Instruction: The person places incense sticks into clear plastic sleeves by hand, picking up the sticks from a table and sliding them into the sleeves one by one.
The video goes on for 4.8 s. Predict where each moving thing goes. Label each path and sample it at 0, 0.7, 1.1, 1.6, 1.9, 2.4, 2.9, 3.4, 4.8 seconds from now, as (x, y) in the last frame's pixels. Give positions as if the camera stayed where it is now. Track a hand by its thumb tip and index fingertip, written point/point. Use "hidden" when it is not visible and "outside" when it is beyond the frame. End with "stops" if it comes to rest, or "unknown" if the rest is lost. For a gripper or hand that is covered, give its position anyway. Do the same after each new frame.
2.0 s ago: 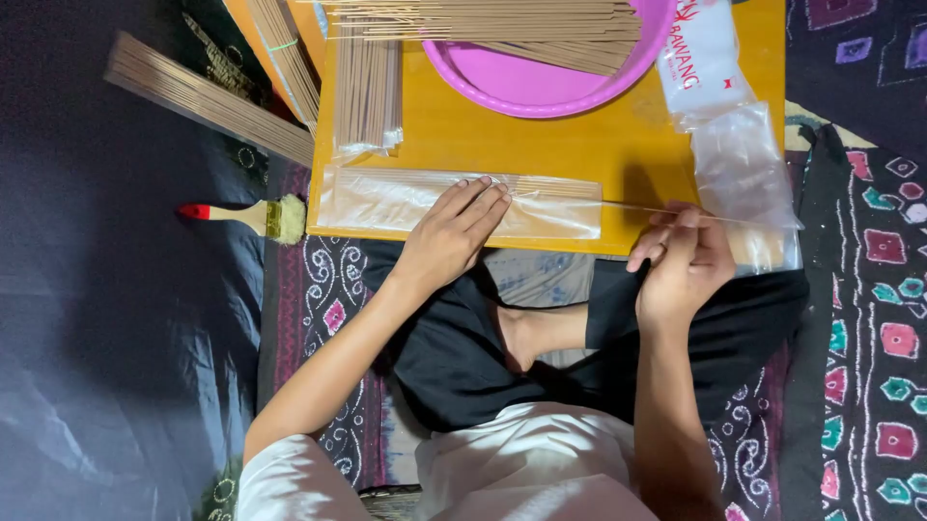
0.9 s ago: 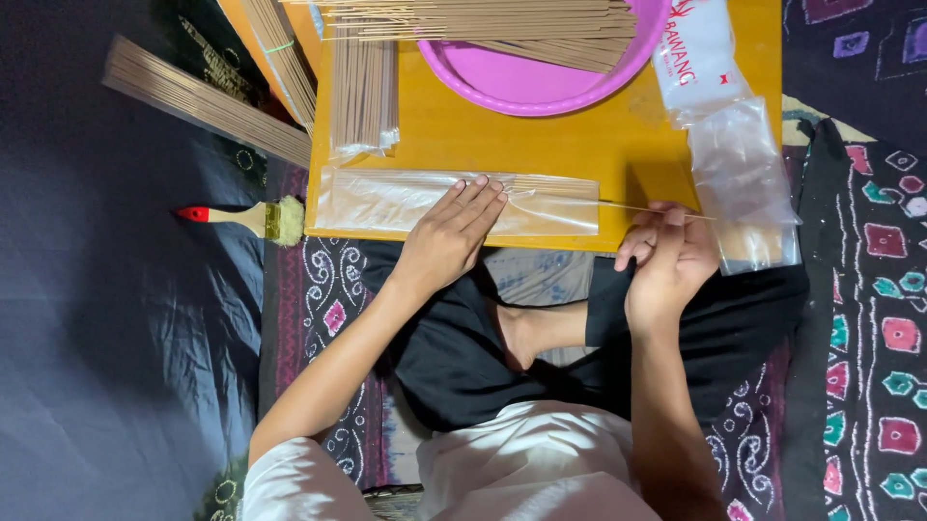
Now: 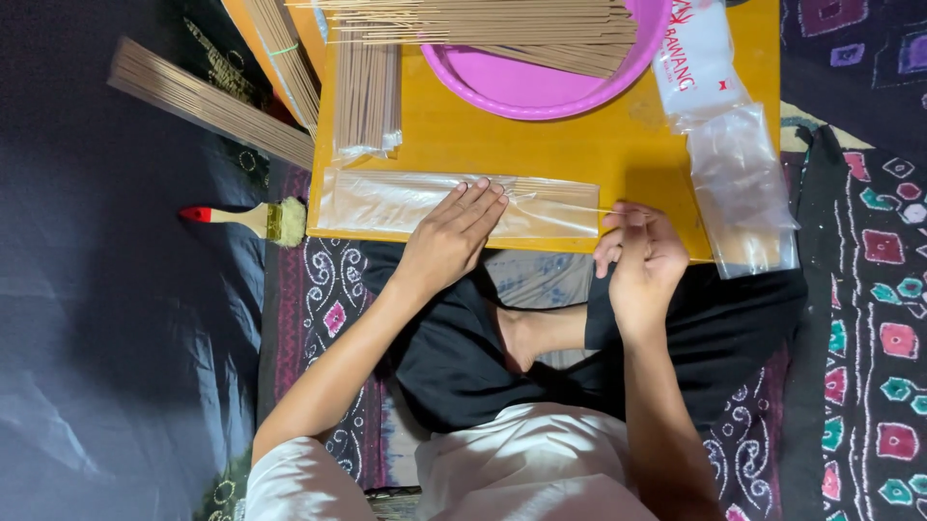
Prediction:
thin tan incense stick: (521, 197) (501, 196) (490, 197) (475, 195) (469, 195) (466, 195) (464, 196) hidden hidden
left hand: (491, 221)/(506, 198) (490, 221)/(507, 198) (490, 222)/(507, 199) (491, 223)/(507, 201) (491, 223)/(508, 199) (491, 222)/(508, 199) (491, 222)/(506, 200) (500, 230)/(516, 209) (512, 222)/(500, 173)
right hand: (646, 214)/(623, 209) (629, 207)/(610, 204) (620, 209)/(617, 198) (599, 214)/(599, 203) (602, 210)/(615, 191) (599, 211)/(617, 183) (593, 208)/(605, 180) (540, 206)/(537, 194) (649, 210)/(681, 171)

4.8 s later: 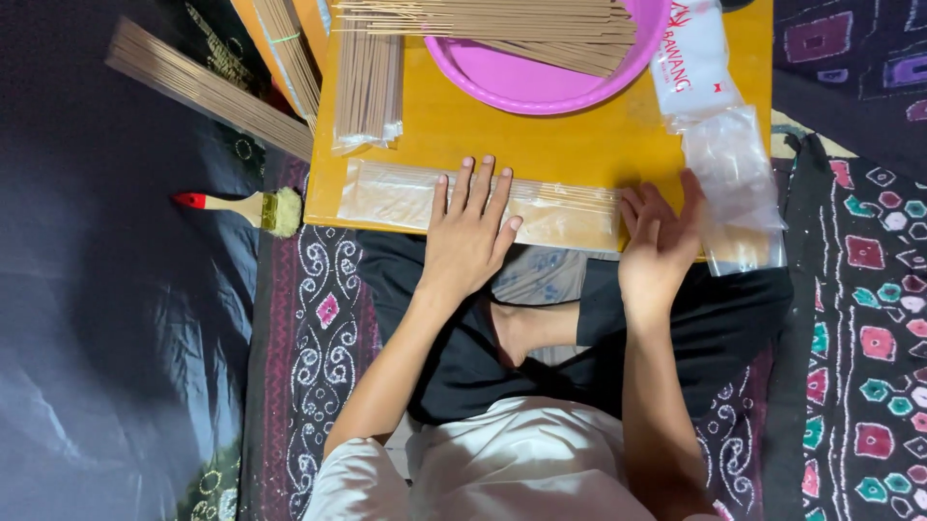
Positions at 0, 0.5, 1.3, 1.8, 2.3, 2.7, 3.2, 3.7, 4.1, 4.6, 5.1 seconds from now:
left hand: (519, 218)/(509, 170) (517, 218)/(512, 171) (517, 217)/(513, 169) (425, 203)/(417, 187) (398, 207)/(386, 179) (399, 205)/(389, 176) (400, 206)/(393, 176) (462, 123)/(467, 105) (498, 52)/(500, 46) (496, 60)/(512, 41) (505, 35)/(520, 26)
right hand: (655, 211)/(689, 173) (645, 212)/(683, 166) (631, 223)/(664, 169) (553, 221)/(554, 216) (555, 214)/(565, 209) (551, 212)/(564, 205) (558, 207)/(576, 198) (573, 134)/(575, 128) (550, 53)/(542, 46) (561, 47)/(546, 47) (569, 19)/(564, 13)

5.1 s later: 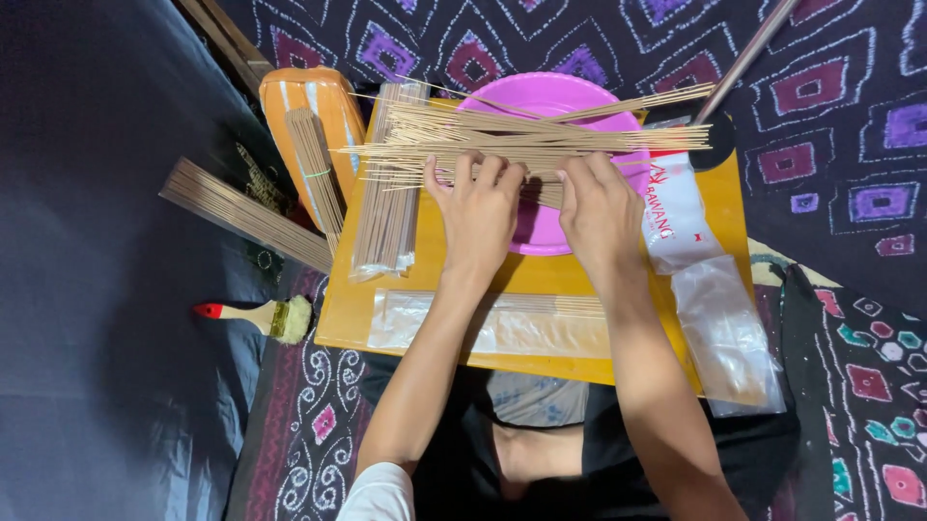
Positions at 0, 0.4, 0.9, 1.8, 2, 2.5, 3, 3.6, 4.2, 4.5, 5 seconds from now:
thin tan incense stick: hidden (522, 172) (474, 329) (498, 356) (501, 356) (523, 354) (531, 358) (579, 356) (586, 365) stops
left hand: (508, 182)/(521, 177) (486, 208)/(492, 198) (468, 330)/(458, 321) (542, 371)/(544, 356) (538, 367)/(538, 351) (533, 362)/(533, 347) (531, 361)/(531, 346) (530, 360)/(529, 345) (531, 362)/(533, 347) (533, 362)/(534, 349) (522, 357)/(526, 346)
right hand: (564, 173)/(559, 168) (599, 263)/(584, 261) (564, 356)/(558, 326) (573, 361)/(565, 359) (556, 367)/(560, 354) (560, 366)/(568, 334) (574, 365)/(571, 341) (584, 366)/(576, 349) (592, 369)/(580, 346) (598, 371)/(583, 348) (616, 366)/(595, 358)

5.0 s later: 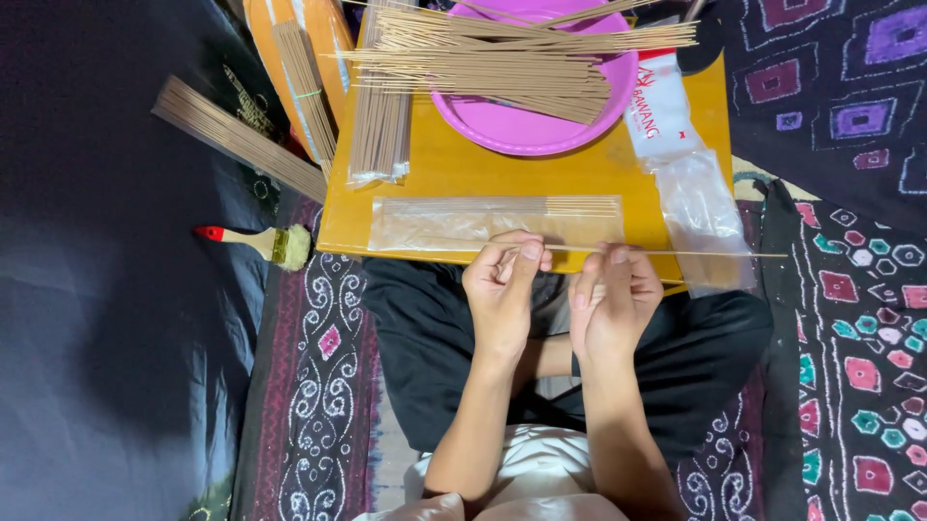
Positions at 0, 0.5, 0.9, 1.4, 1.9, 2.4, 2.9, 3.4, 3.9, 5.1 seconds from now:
thin tan incense stick: (597, 250) (600, 248) (640, 256) (642, 237) (676, 264) (694, 259) (701, 252) (669, 244) (796, 279) (789, 287)
left hand: (537, 245)/(539, 237) (526, 243)/(527, 234) (536, 243)/(535, 234) (527, 241)/(527, 234) (532, 247)/(533, 238) (528, 247)/(531, 239) (525, 244)/(528, 235) (502, 238)/(507, 231) (552, 238)/(548, 223) (565, 240)/(562, 235)
right hand: (625, 253)/(604, 246) (613, 252)/(607, 235) (590, 254)/(586, 239) (619, 246)/(608, 224) (606, 257)/(592, 249) (611, 256)/(595, 244) (609, 256)/(601, 242) (698, 247)/(675, 233) (834, 286)/(810, 281) (818, 293)/(804, 286)

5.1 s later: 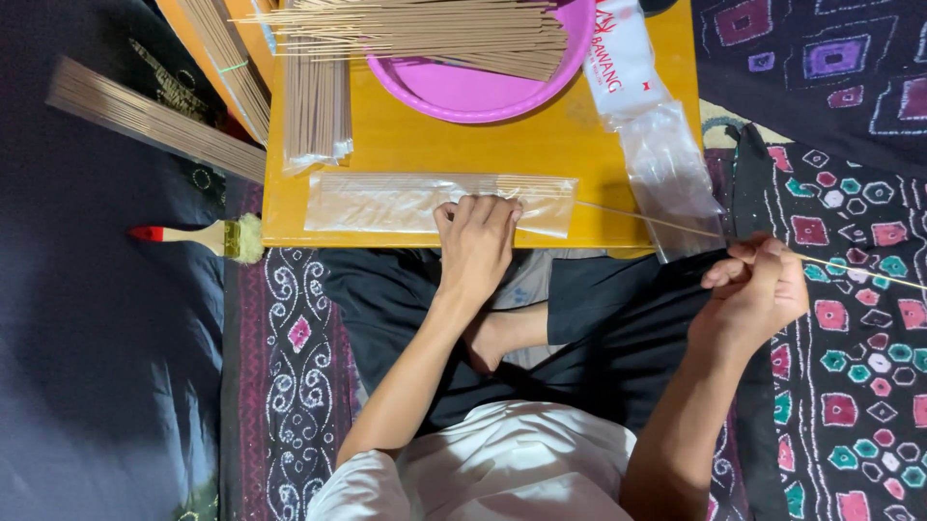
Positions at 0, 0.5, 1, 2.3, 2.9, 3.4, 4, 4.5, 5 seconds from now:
clear plastic sleeve with incense sticks: (440, 204) (442, 206) (443, 207) (450, 220) stops
thin tan incense stick: (747, 242) (743, 240) (704, 228) (648, 221) (640, 217) (631, 216) (614, 219) (591, 217) (574, 219)
left hand: (515, 211)/(512, 206) (515, 214)/(515, 207) (461, 205)/(462, 178) (466, 230)/(480, 216) (472, 234)/(480, 210) (470, 233)/(479, 212) (468, 235)/(478, 211) (468, 229)/(481, 217) (468, 230)/(481, 219)
right hand: (776, 246)/(762, 240) (772, 246)/(760, 242) (724, 225)/(707, 224) (652, 218)/(638, 215) (662, 218)/(651, 224) (676, 214)/(661, 221) (662, 218)/(646, 220) (645, 222)/(625, 221) (640, 216)/(613, 221)

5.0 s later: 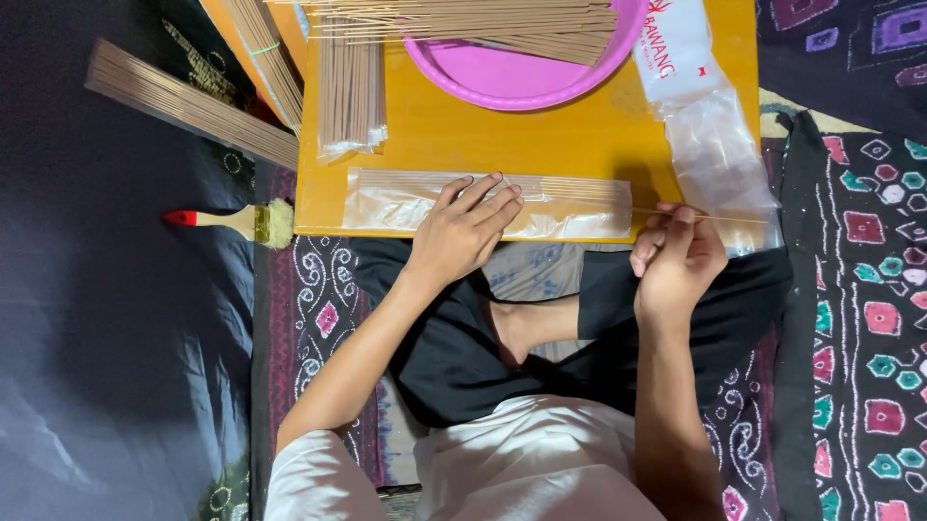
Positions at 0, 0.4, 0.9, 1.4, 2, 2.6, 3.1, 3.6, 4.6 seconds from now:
thin tan incense stick: (620, 207) (609, 205) (589, 203) (585, 201) (563, 201) (543, 201) (535, 199) (509, 199) (494, 199)
right hand: (694, 206)/(663, 210) (708, 212)/(679, 208) (690, 203)/(660, 205) (716, 209)/(687, 208) (696, 203)/(672, 206) (687, 205)/(660, 208) (678, 206)/(655, 205) (653, 204)/(634, 203) (639, 207)/(662, 187)

